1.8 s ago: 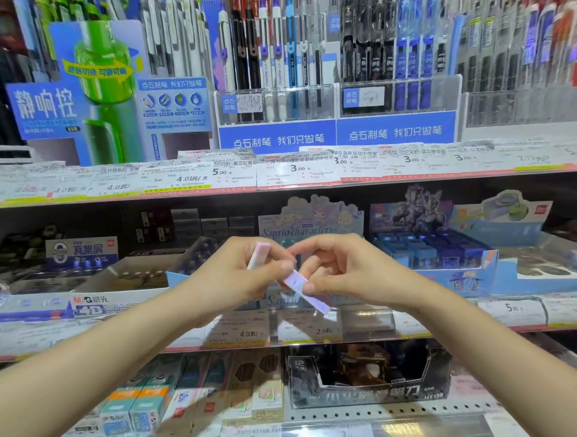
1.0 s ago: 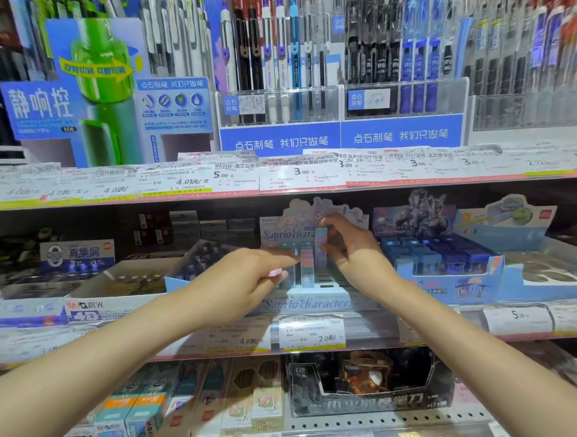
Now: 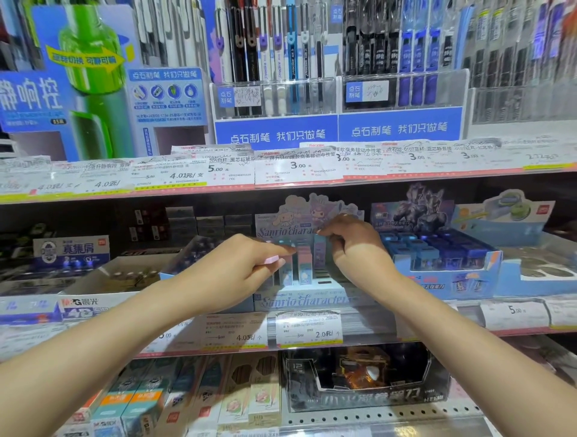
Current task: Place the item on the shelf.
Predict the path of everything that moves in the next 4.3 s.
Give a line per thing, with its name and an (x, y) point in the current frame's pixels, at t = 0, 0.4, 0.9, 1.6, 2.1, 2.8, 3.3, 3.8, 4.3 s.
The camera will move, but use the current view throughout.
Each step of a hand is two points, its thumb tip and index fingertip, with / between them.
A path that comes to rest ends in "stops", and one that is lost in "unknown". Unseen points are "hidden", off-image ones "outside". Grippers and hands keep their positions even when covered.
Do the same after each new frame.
blue stick eraser with pink tip: (271, 260) (272, 259) (270, 271) (286, 311) (322, 245) (318, 254) (320, 259) stops
left hand: (286, 254)/(302, 241) (285, 252)/(300, 243) (301, 281)/(290, 295) (297, 316)/(299, 309) (295, 281)/(291, 265) (298, 335)/(311, 247) (297, 336)/(311, 246) (308, 302)/(311, 251) (338, 429)/(314, 420)
right hand: (337, 236)/(319, 235) (335, 248)/(311, 236) (293, 272)/(282, 258) (301, 278)/(296, 268) (324, 235)/(321, 214) (321, 245)/(310, 236) (336, 244)/(317, 244) (341, 253)/(325, 236) (372, 417)/(368, 409)

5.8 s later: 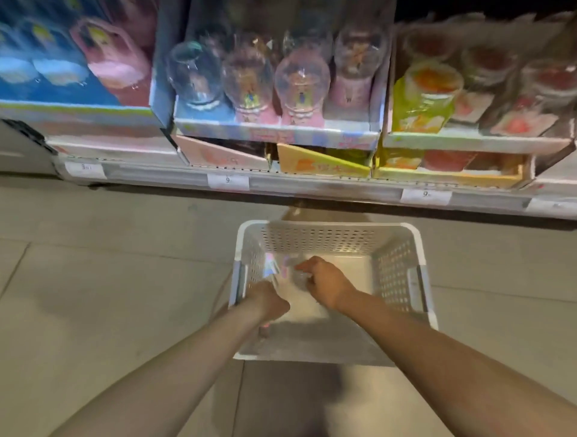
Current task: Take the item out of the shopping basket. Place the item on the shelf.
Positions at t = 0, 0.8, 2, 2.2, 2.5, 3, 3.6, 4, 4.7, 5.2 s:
pink stick eraser with blue tip: (270, 268) (274, 273) (292, 259) (296, 226) hidden hidden hidden hidden hidden hidden
pink stick eraser with pink tip: (287, 268) (301, 270) (317, 243) (341, 206) hidden hidden hidden hidden hidden hidden
light blue and pink stick eraser: hidden (306, 273) (320, 245) (351, 210) hidden hidden hidden hidden hidden hidden
left hand: (281, 304)/(281, 309) (289, 281)/(274, 277) (293, 254)/(288, 262) (294, 229)/(294, 250) unknown
right hand: (311, 277)/(294, 266) (300, 275)/(307, 264) (313, 246)/(312, 245) (330, 205)/(330, 221) unknown

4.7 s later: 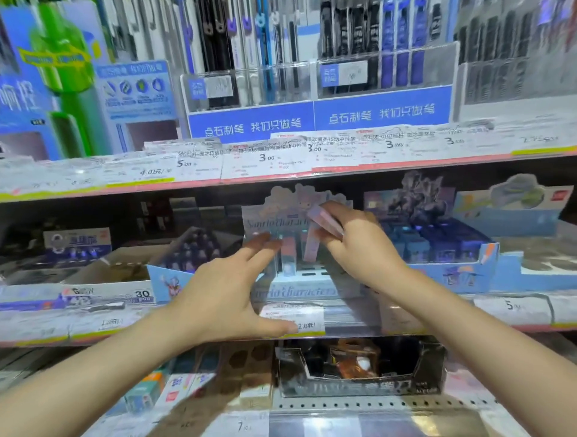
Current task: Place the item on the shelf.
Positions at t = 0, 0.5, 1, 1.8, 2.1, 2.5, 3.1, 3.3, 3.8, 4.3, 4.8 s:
pink stick eraser with pink tip: (322, 222) (312, 231) (316, 229) (325, 235) (313, 259) (306, 285) (310, 251) (301, 251) (301, 249) (306, 246) (306, 252)
light blue and pink stick eraser: (330, 220) (321, 228) (326, 226) (338, 233) (325, 258) (341, 252) (334, 230) (319, 234) (322, 232) (326, 229) (328, 236)
left hand: (297, 329)/(289, 235) (295, 327)/(289, 232) (292, 328)/(289, 234) (293, 276)/(280, 233) (310, 239)/(304, 250) (302, 252)/(297, 261) (294, 299)/(289, 230) (293, 314)/(289, 233) (289, 316)/(287, 233) (286, 319)/(284, 235) (287, 317)/(283, 235)
right hand: (319, 228)/(313, 217) (308, 239)/(302, 230) (321, 238)/(317, 237) (302, 244)/(328, 249) (283, 276)/(282, 264) (311, 249)/(290, 255) (308, 239)/(305, 222) (298, 243)/(296, 222) (298, 240)/(298, 224) (306, 237)/(303, 223) (314, 238)/(309, 238)

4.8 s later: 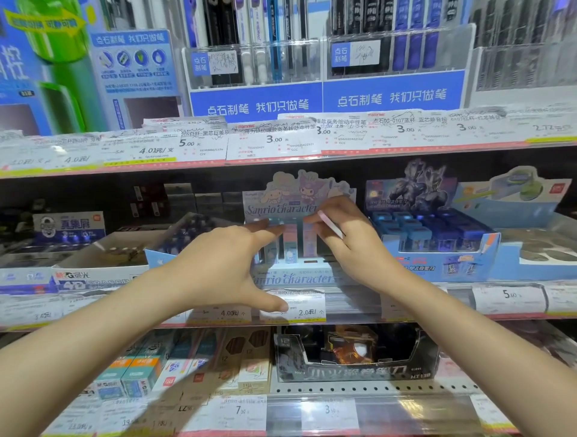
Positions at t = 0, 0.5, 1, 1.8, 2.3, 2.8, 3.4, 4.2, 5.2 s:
light blue and pink stick eraser: (331, 224) (332, 225) (324, 251) (316, 232) (310, 240) stops
pink stick eraser with lavender tip: hidden hidden (269, 222) hidden hidden (262, 234) (297, 249) (334, 232) (334, 236)
left hand: (291, 304)/(286, 222) (298, 282)/(284, 223) (325, 226)/(310, 247) (259, 244)/(297, 216) (254, 247)/(294, 223) (280, 254)/(301, 203) (298, 235)/(317, 262) (302, 301)/(307, 230) (305, 314)/(313, 228)
right hand: (317, 226)/(311, 225) (323, 225)/(315, 227) (315, 279)/(292, 248) (311, 222)/(314, 205) (312, 225)/(308, 233) (315, 217)/(300, 210) (316, 224)/(316, 222) (332, 220)/(329, 205) (331, 222)/(330, 212)

